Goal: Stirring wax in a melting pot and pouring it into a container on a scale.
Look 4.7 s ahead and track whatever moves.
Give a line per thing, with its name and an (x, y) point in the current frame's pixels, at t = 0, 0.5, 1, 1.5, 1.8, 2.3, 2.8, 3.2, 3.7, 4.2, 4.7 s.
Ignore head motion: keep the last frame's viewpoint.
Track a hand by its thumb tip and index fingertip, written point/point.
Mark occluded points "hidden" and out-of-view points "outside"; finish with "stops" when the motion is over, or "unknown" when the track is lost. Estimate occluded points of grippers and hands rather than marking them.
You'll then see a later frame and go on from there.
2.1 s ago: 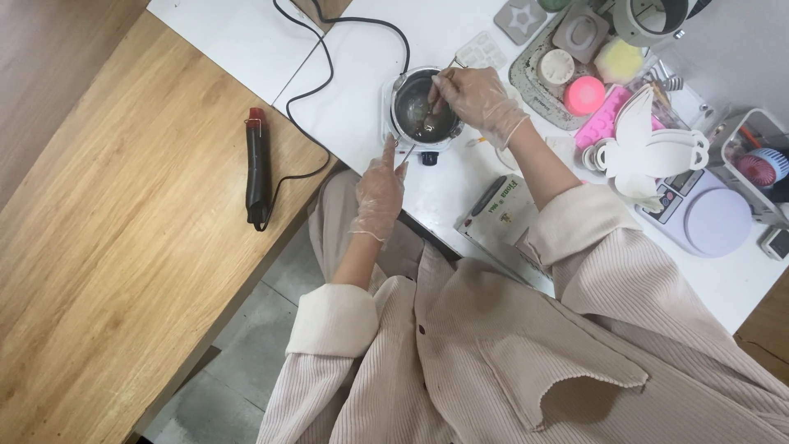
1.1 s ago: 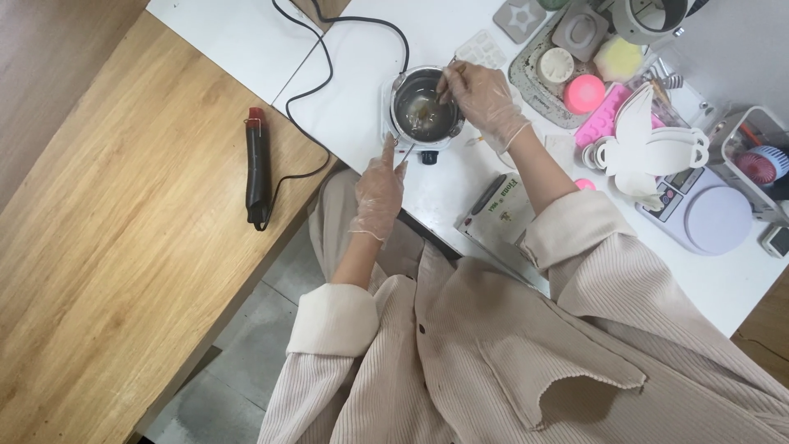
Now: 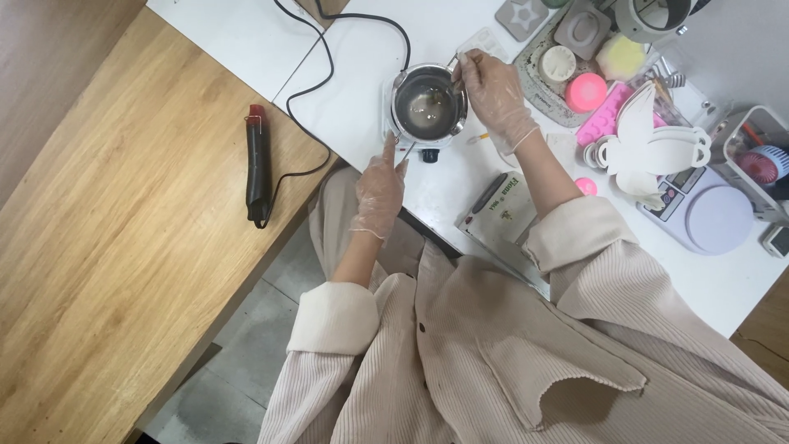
small gold spoon: (459, 84) (449, 82) (445, 84) (437, 90) (442, 95) (447, 88) (450, 85) (443, 100) (444, 104) (461, 79) (452, 99)
right hand: (462, 54)/(459, 75) (455, 62)/(450, 80) (449, 63)/(444, 83) (444, 66)/(438, 86) (446, 68)/(443, 91) (453, 62)/(448, 85) (457, 61)/(451, 82) (453, 64)/(447, 83) (447, 70)/(444, 93) (464, 55)/(462, 75) (453, 78)/(449, 92)

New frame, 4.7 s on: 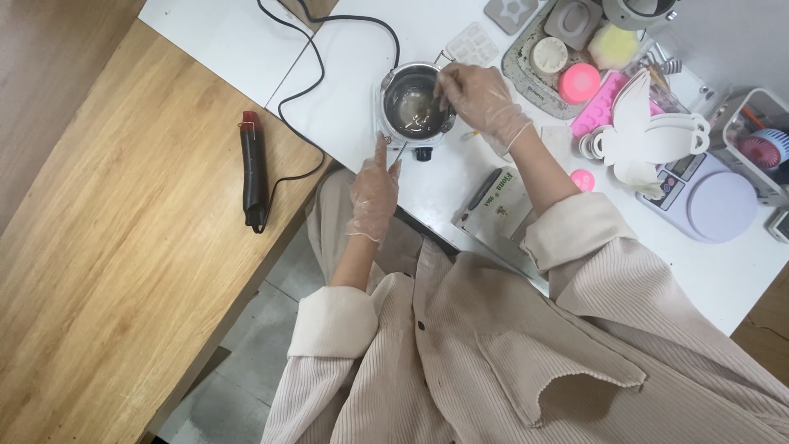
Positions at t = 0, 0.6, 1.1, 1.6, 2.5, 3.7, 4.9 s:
steel melting pot with wire handle: (418, 102) (417, 100) (419, 98) (434, 95) (522, 125) (599, 160) (637, 194)
small gold spoon: (441, 96) (440, 93) (454, 70) (461, 76) (597, 112) (672, 181) (699, 237)
left hand: (399, 165)/(377, 133) (399, 164)/(378, 132) (408, 155)/(401, 152) (422, 141)/(413, 169) (493, 174)/(462, 197) (553, 204)/(517, 221) (572, 228)/(532, 237)
right hand: (440, 75)/(438, 89) (441, 72)/(444, 83) (458, 49)/(455, 66) (457, 68)/(459, 79) (609, 103)/(592, 114) (708, 180)/(663, 187) (736, 247)/(689, 241)

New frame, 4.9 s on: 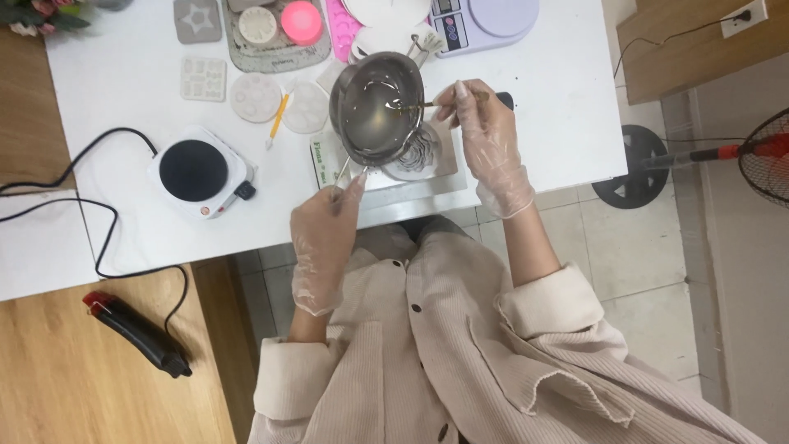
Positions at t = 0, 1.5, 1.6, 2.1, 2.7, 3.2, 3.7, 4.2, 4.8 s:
small gold spoon: (436, 102) (452, 104) (453, 104) (454, 106) stops
right hand: (459, 89)/(441, 108) (472, 94)/(450, 106) (473, 95)/(450, 107) (472, 97)/(451, 107) (472, 97)/(449, 107) stops

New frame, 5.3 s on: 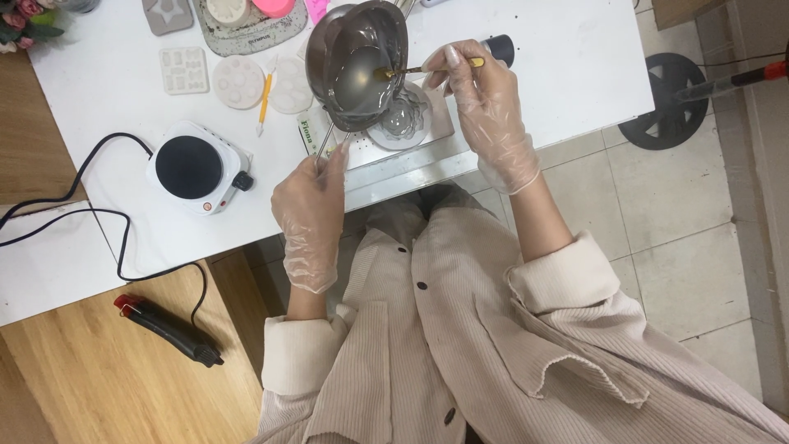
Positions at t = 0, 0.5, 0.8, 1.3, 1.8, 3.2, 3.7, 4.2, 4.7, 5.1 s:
steel melting pot with wire handle: (356, 65) (358, 66) (360, 68) (361, 69) (364, 70) (368, 67) (370, 67) (370, 66) (372, 65) (379, 65)
small gold spoon: (429, 68) (432, 68) (432, 68) (433, 66) (435, 66) (440, 66) (442, 65) (444, 66) stops
right hand: (448, 56)/(428, 68) (451, 55)/(431, 68) (452, 57)/(431, 70) (454, 54)/(433, 69) (457, 54)/(435, 66) (461, 55)/(440, 68) (463, 53)/(439, 66) (464, 55)/(441, 68) (465, 58)/(445, 68) (470, 58)/(447, 68)

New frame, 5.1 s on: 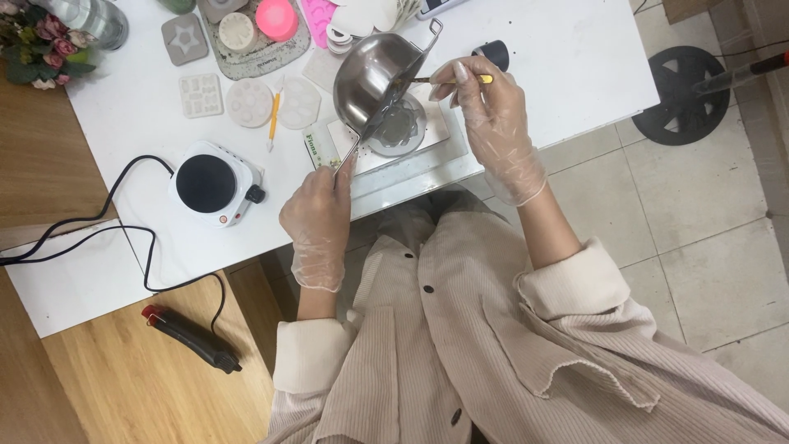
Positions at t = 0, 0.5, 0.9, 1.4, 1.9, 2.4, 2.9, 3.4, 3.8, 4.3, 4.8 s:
steel melting pot with wire handle: (377, 84) (388, 81) (389, 75) (393, 69) (391, 74) (391, 76) (390, 78) (381, 80) (370, 82) (361, 81) (364, 79)
small gold spoon: (438, 80) (449, 80) (457, 78) (470, 78) (468, 79) (464, 81) (465, 85) (454, 95) (454, 106) (459, 119) (465, 117)
left hand: (347, 164)/(331, 192) (352, 163)/(330, 188) (351, 163)/(328, 190) (352, 162)/(329, 191) (353, 166)/(328, 194) (353, 164)/(330, 193) (352, 164)/(330, 192) (351, 167)/(332, 191) (346, 166)/(331, 193) (351, 166)/(342, 185) (355, 164)/(351, 188)
right hand: (455, 73)/(437, 83) (466, 71)/(448, 79) (476, 69)/(455, 74) (490, 67)/(467, 70) (490, 69)/(464, 71) (484, 76)/(462, 82) (484, 79)/(460, 86) (474, 89)/(453, 95) (486, 97)/(463, 107) (491, 104)/(468, 120) (498, 105)/(473, 117)

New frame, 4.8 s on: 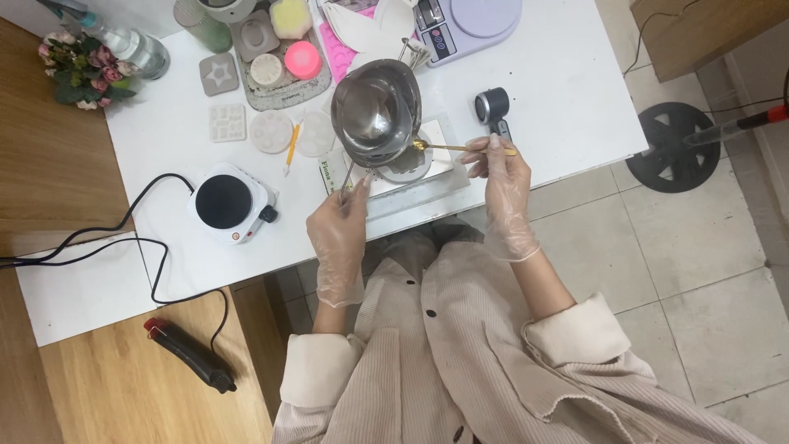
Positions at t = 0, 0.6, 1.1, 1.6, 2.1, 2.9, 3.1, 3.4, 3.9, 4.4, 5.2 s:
steel melting pot with wire handle: (376, 112) (356, 117) (299, 147) (234, 241) (228, 250) (229, 245) (229, 245) (228, 248) (221, 247) stops
small gold spoon: (465, 148) (458, 148) (401, 148) (263, 199) (249, 220) (253, 220) (249, 221) (249, 221) (241, 218) (232, 224) (229, 221)
left hand: (365, 184)/(359, 208) (360, 186)/(367, 213) (313, 213)/(326, 244) (266, 276)/(286, 298) (260, 283)/(277, 303) (266, 279)/(283, 290) (266, 280)/(283, 291) (256, 285)/(281, 286) (278, 284)/(293, 277) (284, 259)/(293, 250) (277, 256)/(285, 256)
right hand: (494, 138)/(471, 149) (495, 137)/(469, 150) (452, 136)/(427, 148) (287, 180)/(282, 192) (257, 205)/(261, 215) (257, 203)/(263, 212) (255, 202)/(260, 211) (253, 202)/(259, 212) (247, 196)/(254, 208) (242, 201)/(248, 215) (235, 200)/(244, 215)

